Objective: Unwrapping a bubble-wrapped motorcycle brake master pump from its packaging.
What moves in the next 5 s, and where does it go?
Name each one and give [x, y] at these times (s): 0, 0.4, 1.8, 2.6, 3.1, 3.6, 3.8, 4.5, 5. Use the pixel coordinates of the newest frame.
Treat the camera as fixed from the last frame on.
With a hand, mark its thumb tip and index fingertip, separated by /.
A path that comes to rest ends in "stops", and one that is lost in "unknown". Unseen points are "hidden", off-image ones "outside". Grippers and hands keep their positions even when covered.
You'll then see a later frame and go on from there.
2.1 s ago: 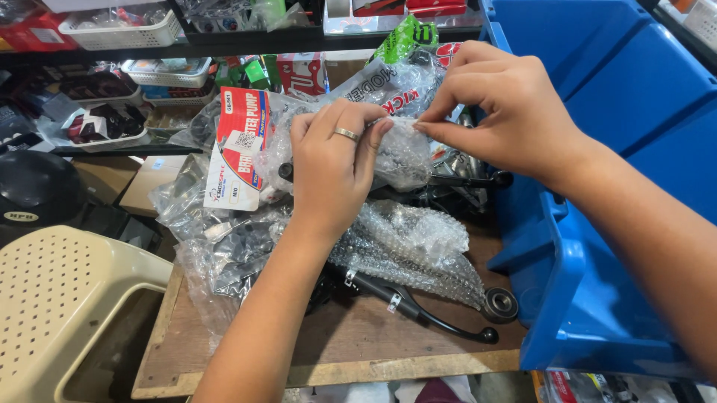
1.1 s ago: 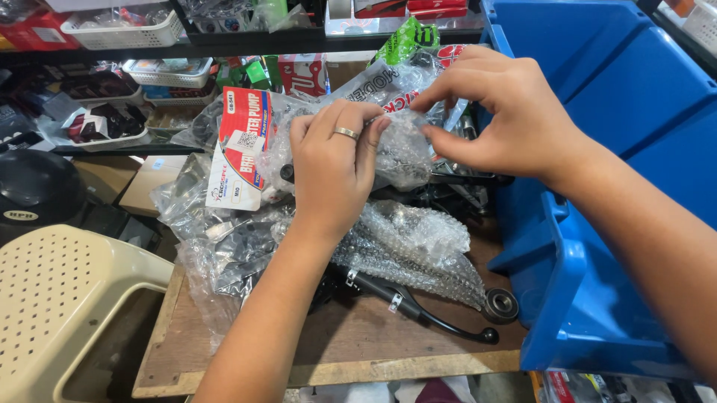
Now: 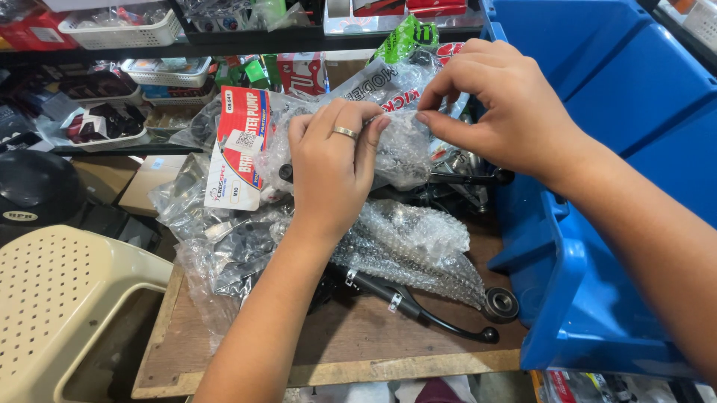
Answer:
bubble-wrapped brake master pump: [392, 156] [392, 157] [401, 160] stops
left hand: [387, 118]/[380, 115] [387, 119]/[380, 114] [397, 133]/[399, 118] [398, 135]/[396, 122] [402, 136]/[397, 128] [396, 127]/[392, 117] [394, 126]/[387, 116] [397, 129]/[387, 121] [399, 133]/[394, 122]
right hand: [427, 117]/[432, 109] [423, 114]/[433, 109] [425, 126]/[419, 110] [420, 132]/[414, 118] [421, 130]/[421, 121] [424, 135]/[425, 125] [428, 137]/[424, 129] [419, 136]/[424, 125] [429, 136]/[426, 130]

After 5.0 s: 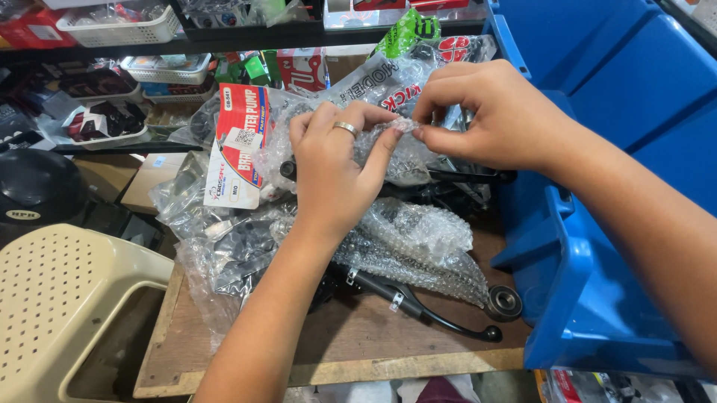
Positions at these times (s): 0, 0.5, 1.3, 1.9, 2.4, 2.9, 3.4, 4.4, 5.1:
left hand: [397, 132]/[392, 120] [393, 123]/[384, 119] [384, 117]/[377, 114] [384, 117]/[377, 116] [385, 118]/[378, 117] [384, 120]/[377, 118] [380, 118]/[373, 117] [385, 122]/[378, 119] [391, 127]/[382, 120]
right hand: [427, 134]/[425, 128] [423, 145]/[424, 133] [428, 148]/[429, 139] [429, 145]/[437, 138] [433, 148]/[437, 142] [429, 150]/[431, 144] [427, 145]/[425, 132] [430, 148]/[423, 141] [431, 149]/[428, 139]

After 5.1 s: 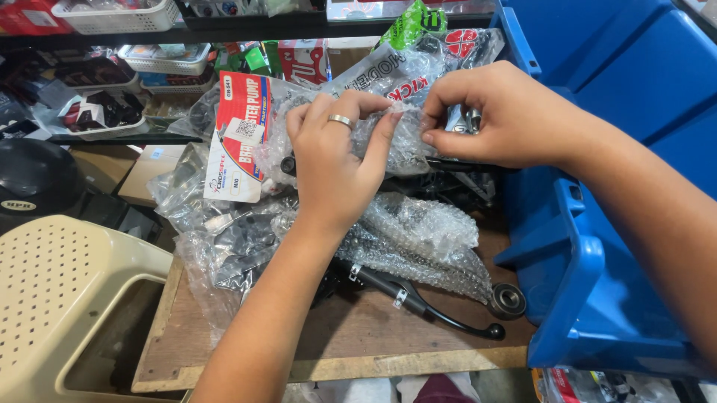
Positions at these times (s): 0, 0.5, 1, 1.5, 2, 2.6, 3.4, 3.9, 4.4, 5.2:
left hand: [395, 116]/[386, 109] [393, 114]/[384, 109] [389, 112]/[382, 108] [389, 113]/[383, 110] [389, 114]/[382, 108] [389, 114]/[382, 109] [393, 116]/[386, 109] [389, 116]/[382, 109] [398, 120]/[394, 112] [409, 129]/[408, 120]
right hand: [436, 140]/[433, 129] [435, 140]/[431, 131] [433, 130]/[427, 122] [433, 132]/[430, 126] [434, 129]/[432, 122] [430, 123]/[430, 117] [435, 127]/[438, 124] [434, 108]/[427, 109] [429, 126]/[430, 117] [452, 138]/[453, 132]

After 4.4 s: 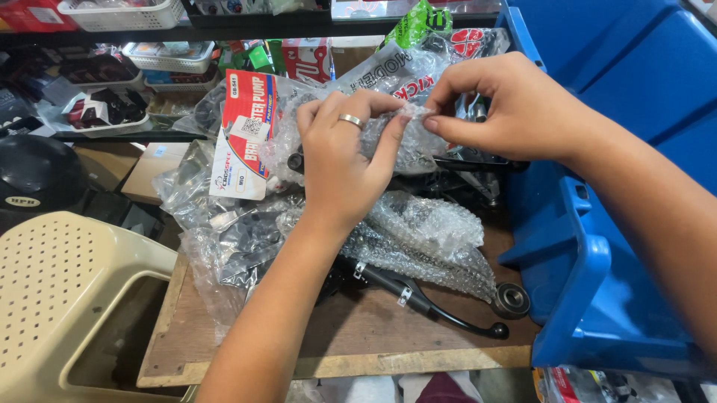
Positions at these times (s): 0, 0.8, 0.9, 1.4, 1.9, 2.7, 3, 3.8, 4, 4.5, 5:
left hand: [405, 118]/[400, 111] [415, 128]/[415, 119] [416, 131]/[417, 121] [392, 111]/[385, 103] [393, 110]/[386, 102] [393, 111]/[386, 103] [394, 112]/[388, 106] [390, 113]/[386, 105] [394, 113]/[387, 105] [399, 117]/[393, 109] [399, 115]/[393, 111]
right hand: [435, 125]/[436, 116] [457, 137]/[459, 131] [457, 136]/[462, 132] [436, 136]/[431, 124] [440, 141]/[438, 130] [442, 141]/[444, 132] [444, 140]/[446, 132] [451, 136]/[437, 126] [437, 144]/[431, 132] [436, 137]/[438, 129] [436, 145]/[435, 131]

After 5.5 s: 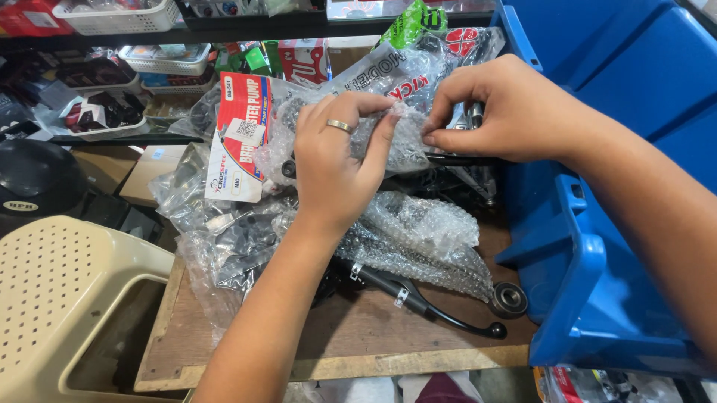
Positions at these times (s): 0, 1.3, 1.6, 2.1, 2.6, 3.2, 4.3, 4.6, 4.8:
right hand: [436, 140]/[438, 130] [432, 136]/[431, 124] [434, 136]/[438, 130] [427, 123]/[433, 118] [427, 143]/[427, 130] [435, 140]/[437, 126] stops

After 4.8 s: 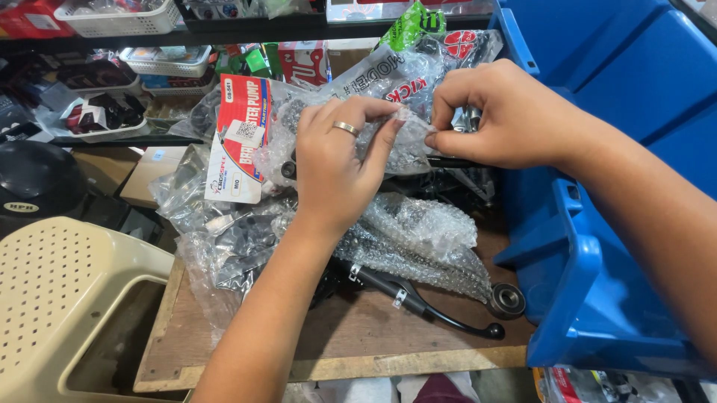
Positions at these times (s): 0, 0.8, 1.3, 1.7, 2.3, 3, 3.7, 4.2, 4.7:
bubble-wrapped brake master pump: [403, 149] [403, 147] [404, 150] [409, 151] [407, 148] [403, 134] [407, 134] [403, 134] [402, 121]
left hand: [398, 120]/[393, 114] [395, 119]/[391, 113] [396, 121]/[392, 113] [401, 124]/[397, 119] [401, 123]/[395, 115] [388, 115]/[381, 108] [394, 118]/[375, 131] [387, 111]/[365, 132] [413, 125]/[381, 83]
right hand: [437, 141]/[446, 137] [430, 134]/[433, 128] [434, 135]/[440, 131] [448, 137]/[449, 136] [422, 154]/[417, 112] [463, 72]/[457, 59] [465, 80]/[455, 70] [450, 91]/[447, 74] [465, 75]/[437, 63]

